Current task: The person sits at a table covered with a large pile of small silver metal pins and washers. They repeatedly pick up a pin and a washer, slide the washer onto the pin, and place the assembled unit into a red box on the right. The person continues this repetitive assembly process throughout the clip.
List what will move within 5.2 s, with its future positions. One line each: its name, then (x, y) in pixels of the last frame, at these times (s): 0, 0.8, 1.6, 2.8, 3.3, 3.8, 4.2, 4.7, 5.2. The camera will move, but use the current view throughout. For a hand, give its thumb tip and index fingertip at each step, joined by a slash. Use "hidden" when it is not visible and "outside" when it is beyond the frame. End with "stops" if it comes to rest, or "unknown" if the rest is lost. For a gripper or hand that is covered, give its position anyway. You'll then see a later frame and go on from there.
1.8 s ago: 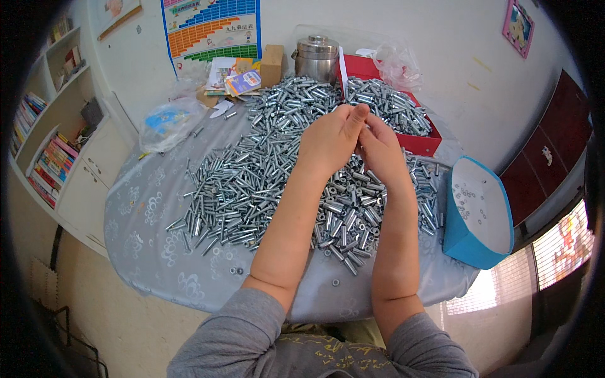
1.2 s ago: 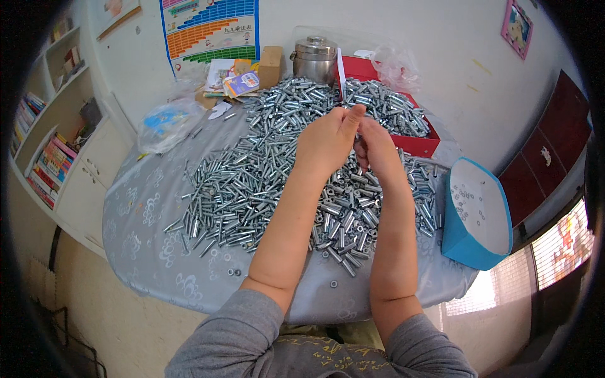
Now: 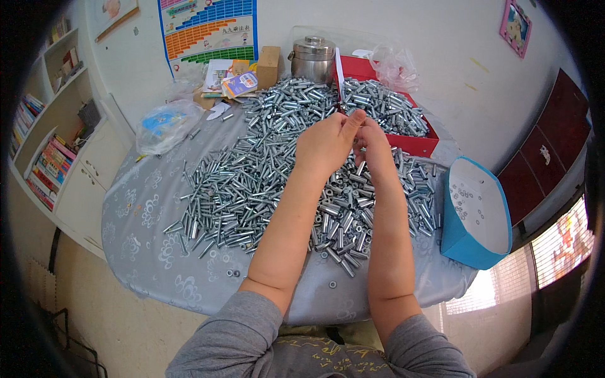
silver metal pin with sleeve: hidden hidden (363, 128) (352, 117) (351, 117) hidden hidden hidden hidden
left hand: (361, 110)/(346, 134) (361, 109)/(343, 124) (365, 111)/(344, 128) (365, 115)/(343, 134) (366, 114)/(343, 136) (355, 107)/(336, 128) (365, 114)/(347, 138) (336, 110)/(298, 116) (359, 116)/(334, 135)
right hand: (355, 129)/(343, 129) (355, 127)/(345, 132) (358, 123)/(348, 124) (356, 131)/(344, 132) (353, 125)/(346, 135) (377, 124)/(380, 133) (348, 137)/(343, 147) (393, 131)/(408, 127) (399, 133)/(399, 127)

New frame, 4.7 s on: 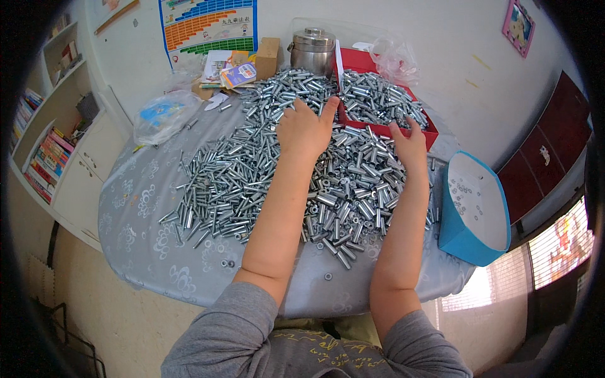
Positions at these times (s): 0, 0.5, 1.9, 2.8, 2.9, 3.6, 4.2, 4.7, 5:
silver metal pin with sleeve: hidden (402, 121) (363, 97) (360, 107) hidden hidden hidden hidden hidden
left hand: (334, 101)/(296, 107) (357, 106)/(331, 126) (355, 87)/(351, 95) (351, 84)/(340, 82) (358, 86)/(344, 84) (355, 85)/(352, 91) (359, 86)/(354, 91) (360, 87)/(352, 94) (355, 82)/(347, 91)
right hand: (391, 123)/(407, 120) (398, 126)/(398, 121) (354, 101)/(355, 102) (354, 110)/(351, 113) (360, 103)/(353, 108) (360, 111)/(352, 114) (364, 105)/(354, 95) (365, 119)/(349, 113) (386, 108)/(386, 102)

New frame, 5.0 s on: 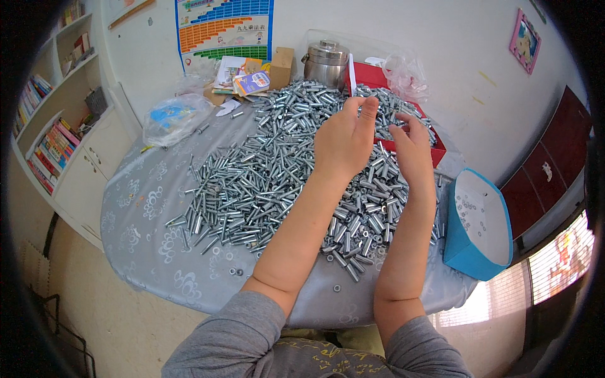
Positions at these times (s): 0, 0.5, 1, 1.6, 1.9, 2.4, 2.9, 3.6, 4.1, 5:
left hand: (375, 98)/(363, 106) (377, 101)/(363, 112) (377, 102)/(362, 111) (341, 100)/(312, 107) (352, 103)/(320, 101) (359, 103)/(332, 105) (371, 129)/(344, 131) (373, 110)/(357, 129) (351, 91)/(354, 114) (319, 171)/(295, 170)
right hand: (399, 125)/(399, 118) (379, 124)/(378, 136) (366, 126)/(362, 137) (414, 120)/(421, 124) (416, 119)/(435, 118) (413, 122)/(430, 119) (380, 132)/(389, 128) (389, 109)/(394, 98) (352, 108)/(356, 95) (360, 129)/(352, 123)

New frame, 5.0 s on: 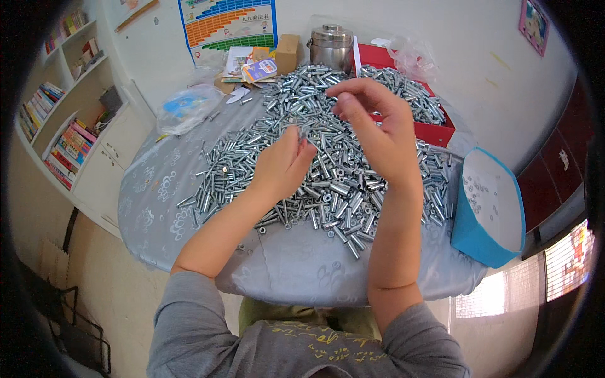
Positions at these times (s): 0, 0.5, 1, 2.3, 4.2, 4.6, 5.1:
silver metal pin with sleeve: (302, 135) (322, 184) (338, 184) (334, 193) (335, 198) stops
left hand: (317, 145)/(295, 146) (321, 198)/(305, 186) (337, 206)/(328, 186) (338, 216)/(321, 191) (345, 225)/(322, 195) stops
right hand: (343, 98)/(336, 93) (325, 193)/(328, 178) (341, 191)/(340, 179) (341, 195)/(338, 188) (340, 194)/(334, 191) (342, 196)/(334, 193) (336, 199)/(333, 200)

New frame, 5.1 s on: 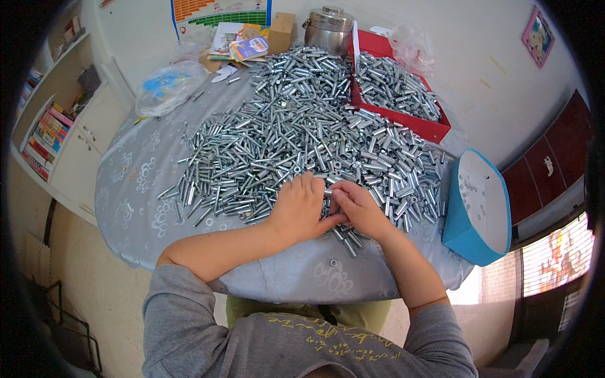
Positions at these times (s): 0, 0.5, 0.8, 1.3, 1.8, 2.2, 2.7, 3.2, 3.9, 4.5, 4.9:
silver metal pin with sleeve: (328, 192) (330, 192) (331, 190) (331, 191) (330, 191) (330, 192) (363, 164) hidden hidden hidden hidden
silver metal pin with sleeve: hidden hidden hidden hidden hidden hidden hidden hidden (370, 100) (385, 104) (328, 151)
left hand: (340, 219)/(316, 188) (339, 219)/(316, 188) (339, 219)/(318, 186) (339, 216)/(314, 186) (341, 215)/(318, 187) (337, 214)/(319, 186) (327, 195)/(302, 164) (338, 204)/(330, 163) (338, 207)/(341, 175) (337, 210)/(342, 179) (333, 191)/(326, 161)
right hand: (333, 194)/(329, 194) (334, 196)/(329, 192) (337, 195)/(330, 188) (362, 169)/(365, 160) (348, 185)/(352, 182) (331, 199)/(335, 194) (370, 173)/(372, 159) (418, 144)/(427, 131) (374, 104)/(373, 98) (384, 104)/(389, 106) (331, 170)/(327, 161)

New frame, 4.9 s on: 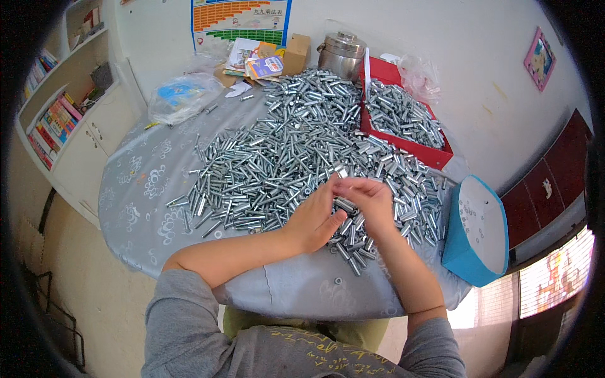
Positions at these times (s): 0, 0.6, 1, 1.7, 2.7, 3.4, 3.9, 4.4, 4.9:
silver metal pin with sleeve: (340, 174) (332, 201) (330, 205) (342, 215) (334, 223) (340, 213) (342, 214) (339, 207) (336, 200)
left hand: (343, 212)/(337, 183) (333, 222)/(337, 195) (328, 228)/(336, 197) (341, 241)/(329, 223) (344, 235)/(330, 221) (344, 231)/(339, 211) (345, 228)/(332, 219) (342, 226)/(345, 208) (342, 223)/(325, 218)
right hand: (341, 192)/(338, 183) (331, 217)/(346, 222) (331, 220)/(343, 223) (337, 224)/(347, 224) (336, 227)/(341, 221) (339, 217)/(339, 207) (338, 223)/(343, 204) (332, 226)/(337, 207) (339, 222)/(346, 196)

